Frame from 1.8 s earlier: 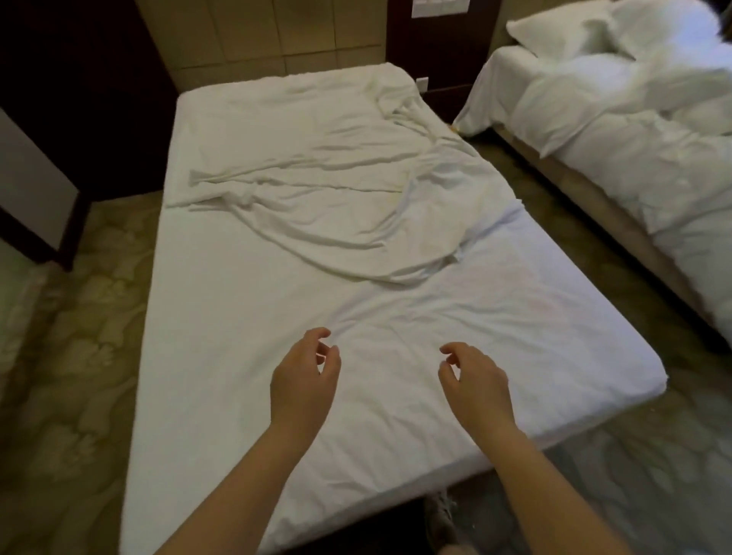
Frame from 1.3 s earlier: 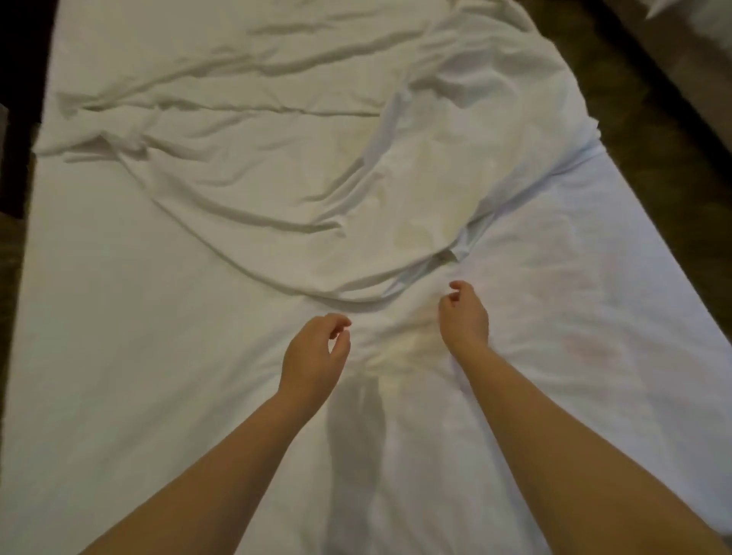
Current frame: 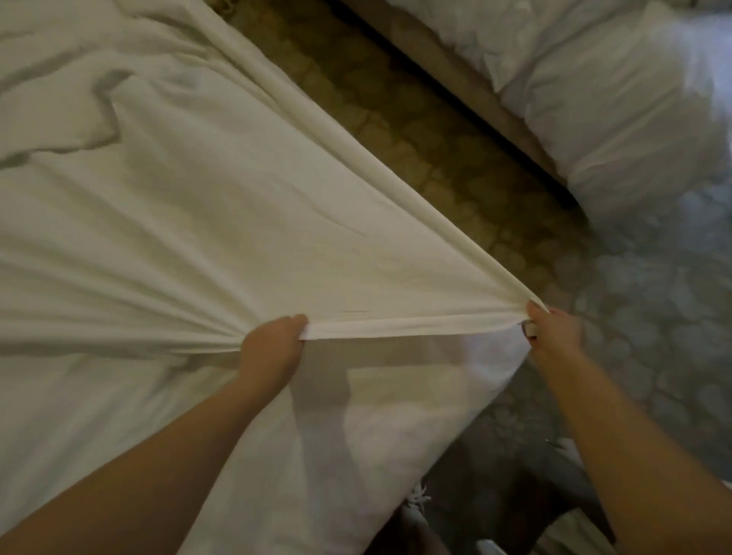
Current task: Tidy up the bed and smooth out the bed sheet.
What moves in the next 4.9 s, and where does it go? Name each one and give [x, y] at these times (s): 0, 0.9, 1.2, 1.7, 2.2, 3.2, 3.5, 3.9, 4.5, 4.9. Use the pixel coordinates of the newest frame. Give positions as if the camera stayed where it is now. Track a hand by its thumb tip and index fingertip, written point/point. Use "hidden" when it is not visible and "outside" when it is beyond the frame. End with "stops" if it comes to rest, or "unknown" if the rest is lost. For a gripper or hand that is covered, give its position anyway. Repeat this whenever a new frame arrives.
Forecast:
white crumpled bed sheet: [217, 183] [304, 204] [180, 167] outside outside outside outside outside outside outside
left hand: [297, 327]/[301, 330] [421, 371]/[397, 331] [430, 369]/[402, 326] [454, 336]/[429, 290] outside outside outside outside outside outside
right hand: [530, 303]/[533, 307] [573, 289]/[572, 286] [557, 304]/[551, 289] [594, 234]/[574, 236] [663, 11]/outside outside outside outside outside outside

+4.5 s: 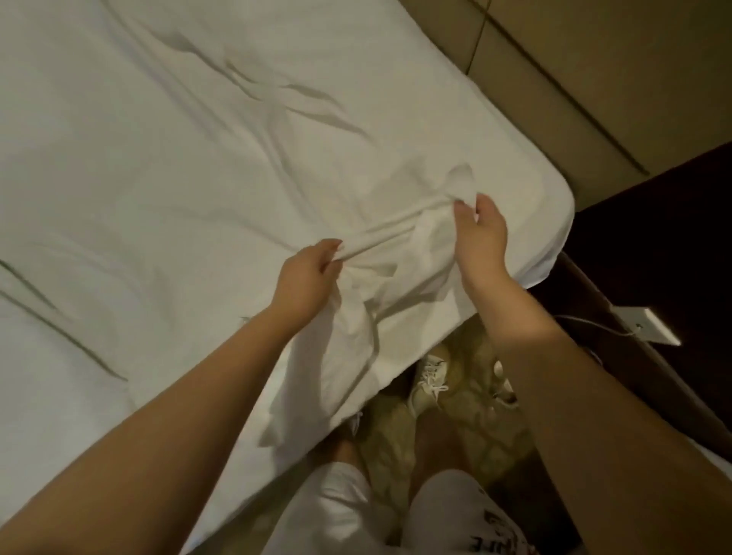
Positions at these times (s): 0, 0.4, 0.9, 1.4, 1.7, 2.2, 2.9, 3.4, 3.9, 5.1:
white crumpled bed sheet: [217, 240] [256, 203] [328, 185] [370, 185] [337, 189] [285, 183] [258, 166] [78, 144] outside [483, 330]
left hand: [334, 257]/[337, 239] [403, 238]/[391, 211] [461, 211]/[446, 185] [564, 244]/[557, 187] [413, 213]/[425, 214] [359, 192]/[350, 168] [545, 111]/[577, 42] [501, 119]/[465, 121] [595, 75]/[583, 89] outside
right hand: [464, 199]/[456, 194] [503, 200]/[529, 196] [600, 207]/[587, 196] [519, 263]/[507, 241] [495, 261]/[496, 244] [452, 212]/[454, 206] [640, 133]/[565, 60] [562, 60]/outside outside [731, 263]/[730, 259]

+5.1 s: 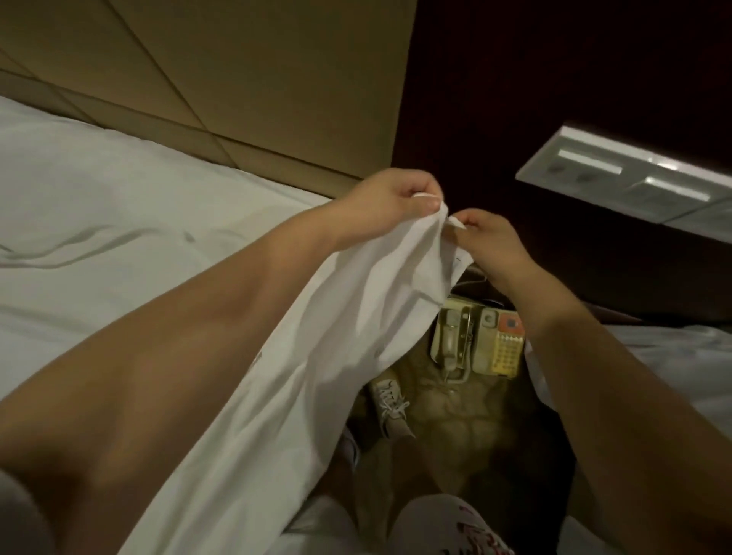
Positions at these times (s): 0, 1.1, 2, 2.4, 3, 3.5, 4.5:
white crumpled bed sheet: [297, 378] [296, 402] [156, 420] [130, 398] [113, 397] [126, 295] [241, 306]
left hand: [438, 198]/[440, 213] [448, 255]/[424, 250] [212, 264]/[187, 266] [161, 216]/[125, 218] outside/[15, 201] [38, 121]/[22, 133] [270, 190]/[269, 186]
right hand: [441, 225]/[439, 223] [565, 185]/[568, 228] [553, 218]/[553, 242] [519, 222]/[528, 232] [396, 272]/[417, 270] [365, 217]/[370, 217] [373, 223]/[371, 230]

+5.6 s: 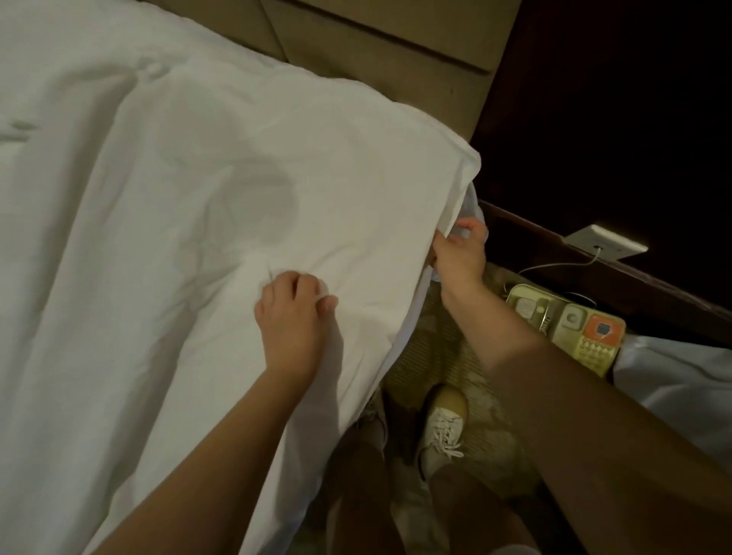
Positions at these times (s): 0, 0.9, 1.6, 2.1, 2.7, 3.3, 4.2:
white crumpled bed sheet: [206, 252] [203, 270] [186, 270] [169, 293] [92, 402] [67, 532] [76, 526]
left hand: [325, 302]/[313, 296] [279, 328]/[273, 331] [233, 305]/[225, 313] [211, 355]/[206, 351] [144, 518]/[154, 485] outside [83, 547]/[87, 547]
right hand: [428, 226]/[446, 224] [405, 272]/[400, 273] [377, 306]/[373, 300] [353, 369]/[348, 352] [311, 454]/[289, 449] [292, 487]/[297, 457] [270, 498]/[262, 495]

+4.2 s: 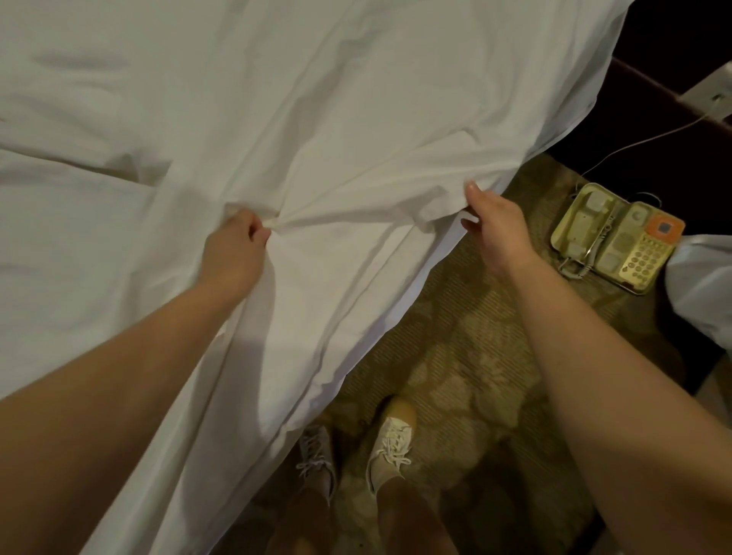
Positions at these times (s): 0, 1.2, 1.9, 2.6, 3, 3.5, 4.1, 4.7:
white crumpled bed sheet: [274, 183] [265, 204] [225, 254] [102, 390] outside outside outside outside
left hand: [259, 225]/[256, 233] [325, 260]/[323, 268] [317, 333]/[320, 326] [181, 483]/[193, 452] outside/[22, 549] outside outside outside
right hand: [467, 183]/[452, 189] [428, 230]/[426, 221] [401, 291]/[395, 288] [299, 439]/[300, 428] [167, 547]/[207, 505] outside outside outside

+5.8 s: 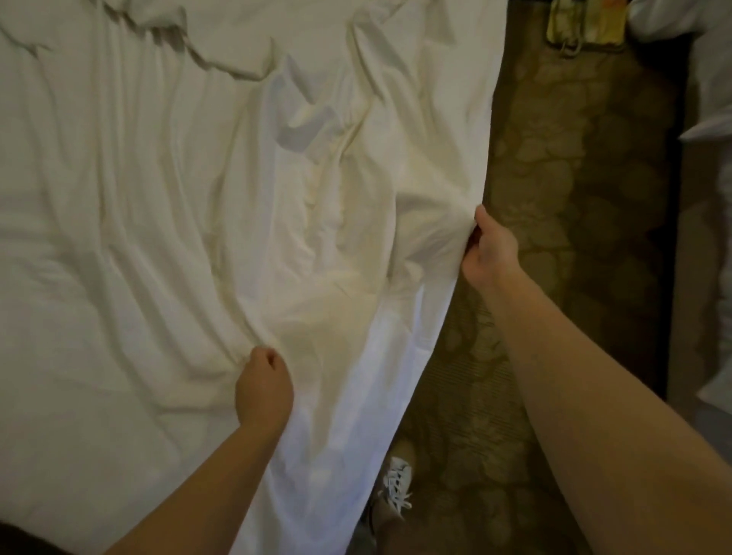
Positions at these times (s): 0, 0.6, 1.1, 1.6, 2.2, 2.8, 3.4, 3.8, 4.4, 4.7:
white crumpled bed sheet: [286, 195] [317, 167] [345, 122] [345, 111] [318, 73] [301, 80] [275, 66] [264, 91] [211, 75] [155, 31]
left hand: [270, 355]/[278, 363] [464, 223]/[446, 181] [484, 169]/[486, 171] [491, 150]/[495, 150] [490, 119]/[496, 128] [433, 135]/[441, 134] [401, 92]/[431, 80] [370, 114]/[394, 100] [406, 97]/[390, 81] [314, 271]/[337, 279]
right hand: [469, 208]/[460, 204] [511, 181]/[500, 193] [479, 192]/[474, 193] [500, 185]/[487, 198] [475, 149]/[473, 129] [444, 167]/[451, 153] [385, 168]/[387, 175] [368, 248]/[389, 263] [314, 270]/[335, 294] [320, 151]/[319, 196]

